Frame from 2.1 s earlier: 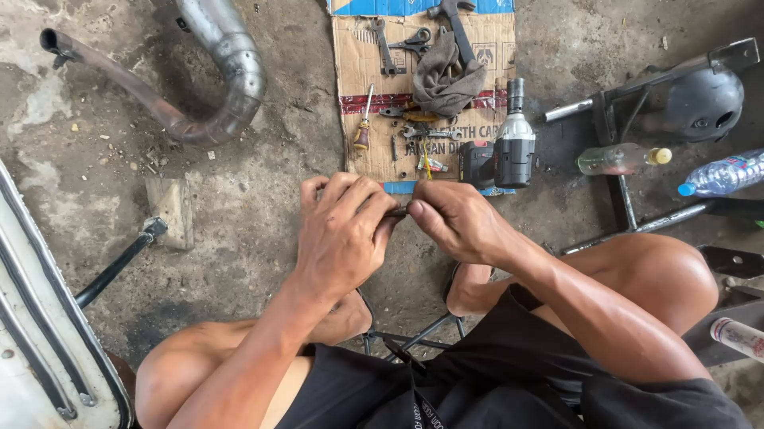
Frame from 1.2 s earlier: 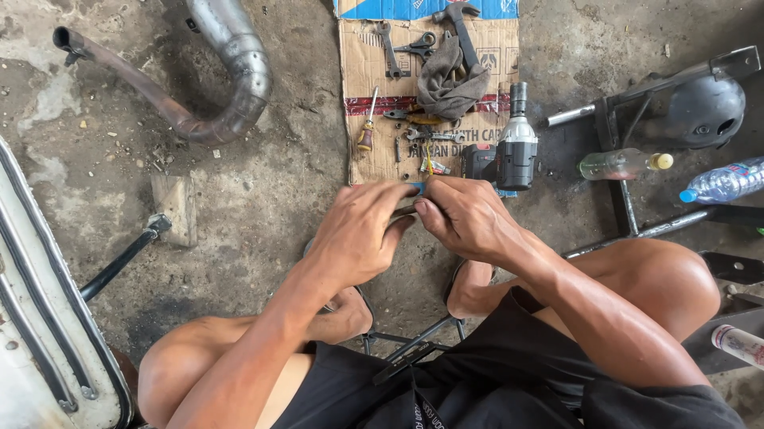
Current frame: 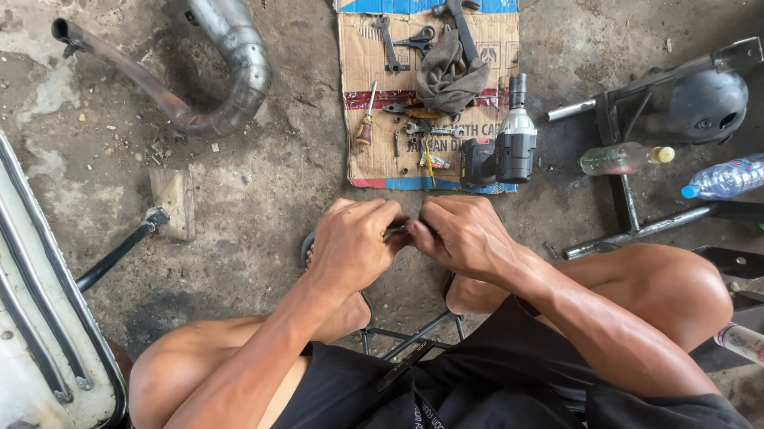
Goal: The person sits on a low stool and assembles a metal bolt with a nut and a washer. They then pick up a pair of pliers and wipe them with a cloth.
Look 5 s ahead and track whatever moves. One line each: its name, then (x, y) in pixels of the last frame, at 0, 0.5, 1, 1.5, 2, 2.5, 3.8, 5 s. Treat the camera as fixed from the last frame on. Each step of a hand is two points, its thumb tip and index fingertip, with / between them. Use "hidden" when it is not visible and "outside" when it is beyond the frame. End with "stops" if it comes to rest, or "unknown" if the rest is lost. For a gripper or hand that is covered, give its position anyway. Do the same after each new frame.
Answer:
long metal bolt: (398, 231) (401, 242) (392, 237) (382, 237) (343, 205) (320, 192) (397, 165) (393, 183)
metal washer: hidden hidden hidden hidden hidden hidden (445, 155) (413, 167)
left hand: (408, 233)/(397, 229) (399, 251)/(396, 251) (390, 245)/(395, 236) (376, 239)/(378, 237) (341, 211)/(338, 206) (318, 201)/(316, 194) (403, 163)/(410, 158) (404, 175)/(398, 182)
right hand: (415, 226)/(437, 235) (416, 238)/(424, 241) (422, 224)/(420, 240) (401, 248)/(400, 229) (419, 142)/(425, 136) (414, 120)/(419, 115) (462, 141)/(455, 147) (420, 175)/(416, 157)

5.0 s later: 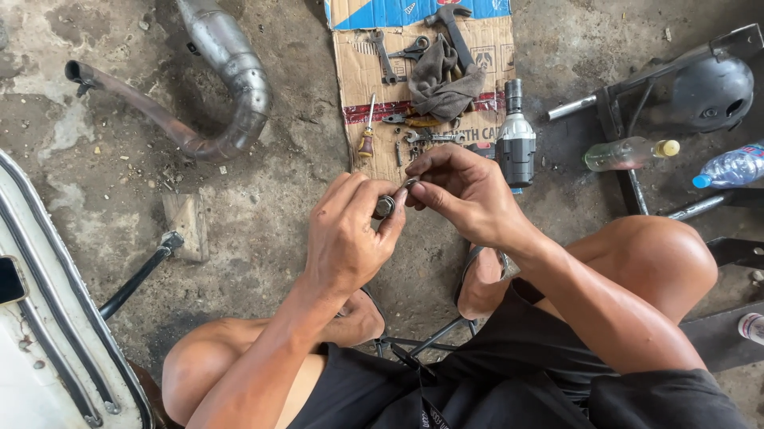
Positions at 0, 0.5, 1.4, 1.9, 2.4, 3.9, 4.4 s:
long metal bolt: (392, 199) (393, 208) (389, 206) (390, 209) (404, 208) (398, 204) (405, 200)
metal washer: (411, 181) hidden hidden hidden hidden (371, 213) hidden
left hand: (401, 191)/(396, 198) (416, 206)/(410, 198) (370, 201)/(369, 206) (403, 217)/(390, 200) (394, 211)/(392, 218) (395, 210)/(390, 200) (390, 200)/(386, 213)
right hand: (419, 188)/(413, 171) (417, 202)/(398, 190) (404, 210)/(406, 203) (406, 211)/(408, 197) (409, 216)/(412, 198) (417, 207)/(423, 190) (415, 202)/(419, 189)

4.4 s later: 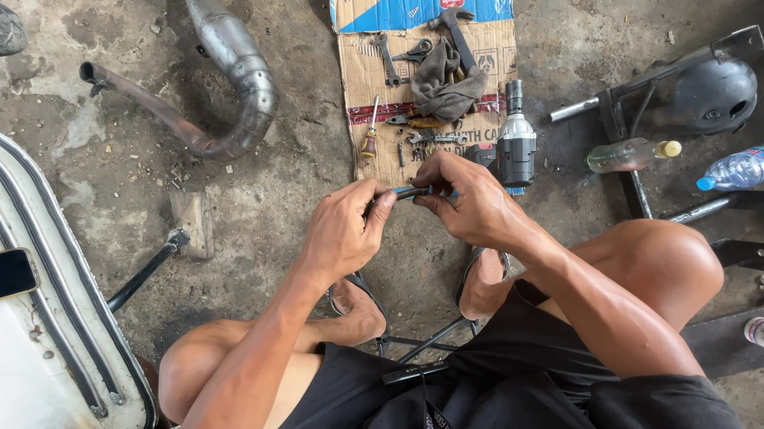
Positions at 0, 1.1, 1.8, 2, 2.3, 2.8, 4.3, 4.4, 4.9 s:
long metal bolt: (405, 194) (403, 195) (403, 195) (397, 195) (395, 194) (396, 184) (384, 194) stops
metal washer: hidden hidden hidden (370, 208) (376, 198) (383, 188) (397, 189) (398, 189) (404, 191)
left hand: (390, 194)/(387, 207) (395, 199)/(390, 206) (395, 199)/(394, 206) (391, 203)/(391, 195) (388, 202)/(387, 191) (387, 195)/(378, 161) (400, 196)/(394, 175) (400, 198)/(394, 178) (402, 200)/(397, 184)
right hand: (416, 196)/(419, 184) (418, 194)/(421, 183) (417, 193)/(421, 184) (421, 193)/(422, 179) (437, 166)/(430, 158) (434, 172)/(428, 165) (417, 181)/(408, 175) (417, 182)/(408, 174) (411, 189)/(408, 176)

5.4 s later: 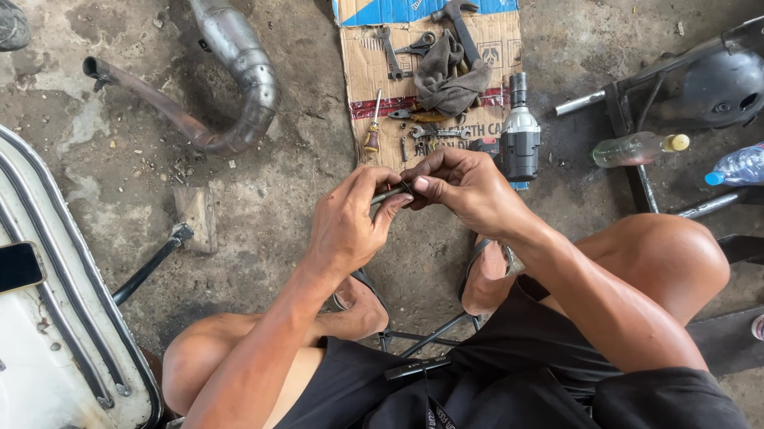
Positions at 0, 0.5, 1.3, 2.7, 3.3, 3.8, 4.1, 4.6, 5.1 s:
long metal bolt: (386, 195) (393, 194) (388, 192) (382, 183) (378, 180) (378, 181) (374, 184) (384, 188) (386, 185)
metal washer: (406, 188) (409, 187) (418, 178) hidden (392, 167) (396, 166) (393, 170) (398, 180) (398, 180)
metal washer: hidden hidden (427, 177) (433, 153) (435, 157) (438, 148) (427, 158) (412, 170) (410, 174)
left hand: (405, 196)/(397, 181) (404, 193)/(409, 178) (404, 193)/(402, 178) (389, 188)/(391, 168) (387, 177)/(391, 157) (389, 177)/(396, 151) (400, 175)/(393, 161) (410, 188)/(402, 166) (407, 187)/(402, 163)
right hand: (416, 182)/(414, 178) (420, 189)/(413, 176) (427, 173)/(422, 171) (434, 152)/(432, 153) (437, 158)/(437, 154) (445, 144)/(441, 144) (434, 160)/(435, 160) (422, 171)/(425, 167) (420, 177)/(417, 173)

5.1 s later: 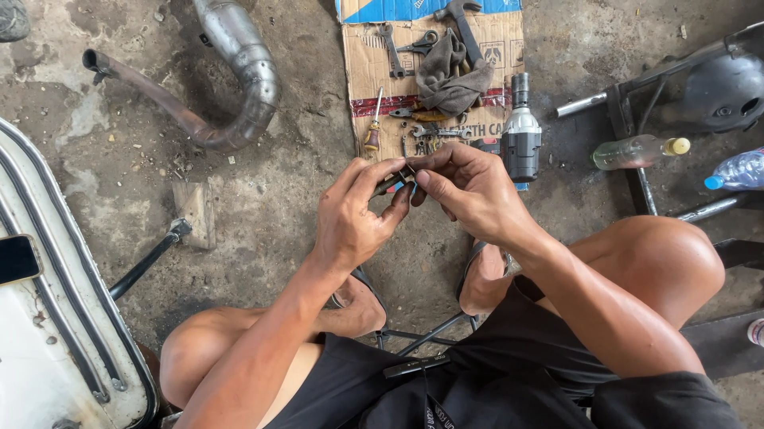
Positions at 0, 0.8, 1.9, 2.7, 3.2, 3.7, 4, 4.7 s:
long metal bolt: (388, 184) (389, 188) (398, 186) (405, 173) (396, 172) (393, 170) (393, 172) (399, 182)
metal washer: (400, 179) (403, 183) (383, 193) (371, 186) (363, 182) (360, 183) (360, 184) (367, 192)
metal washer: (412, 173) (409, 181) (385, 192) (373, 185) (365, 180) (362, 182) (362, 183) (369, 191)
left hand: (409, 186)/(404, 163) (401, 201)/(398, 165) (408, 190)/(403, 173) (389, 191)/(407, 168) (374, 180)/(395, 162) (398, 172)/(393, 164) (397, 171)/(391, 167) (403, 180)/(399, 179)
right hand: (422, 176)/(419, 172) (413, 183)/(409, 169) (415, 178)/(413, 168) (439, 161)/(427, 139) (438, 160)/(441, 138) (433, 166)/(423, 146) (431, 171)/(425, 150) (437, 155)/(433, 195)

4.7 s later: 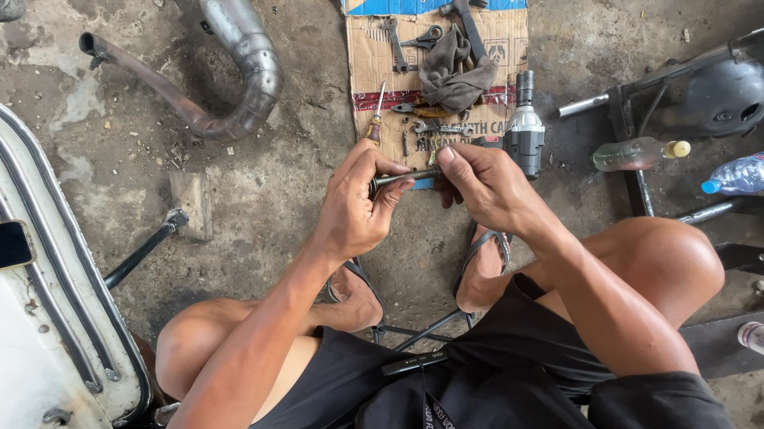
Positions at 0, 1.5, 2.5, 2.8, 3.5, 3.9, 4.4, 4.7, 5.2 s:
long metal bolt: (405, 176) (400, 186) (409, 191) (400, 197) (402, 195) (408, 174) stops
left hand: (410, 175)/(406, 174) (401, 194)/(394, 185) (405, 199)/(415, 195) (414, 199)/(407, 183) (412, 199)/(405, 186) (404, 186)/(410, 165) (411, 181)/(412, 164) (413, 181)/(416, 173) (421, 178)/(418, 153)
right hand: (444, 151)/(439, 191) (422, 178)/(430, 181) (423, 180)/(430, 185) (421, 181)/(429, 188) (421, 182)/(428, 187) (444, 154)/(433, 161) (442, 146)/(444, 184) (437, 151)/(442, 184) (434, 154)/(440, 177)

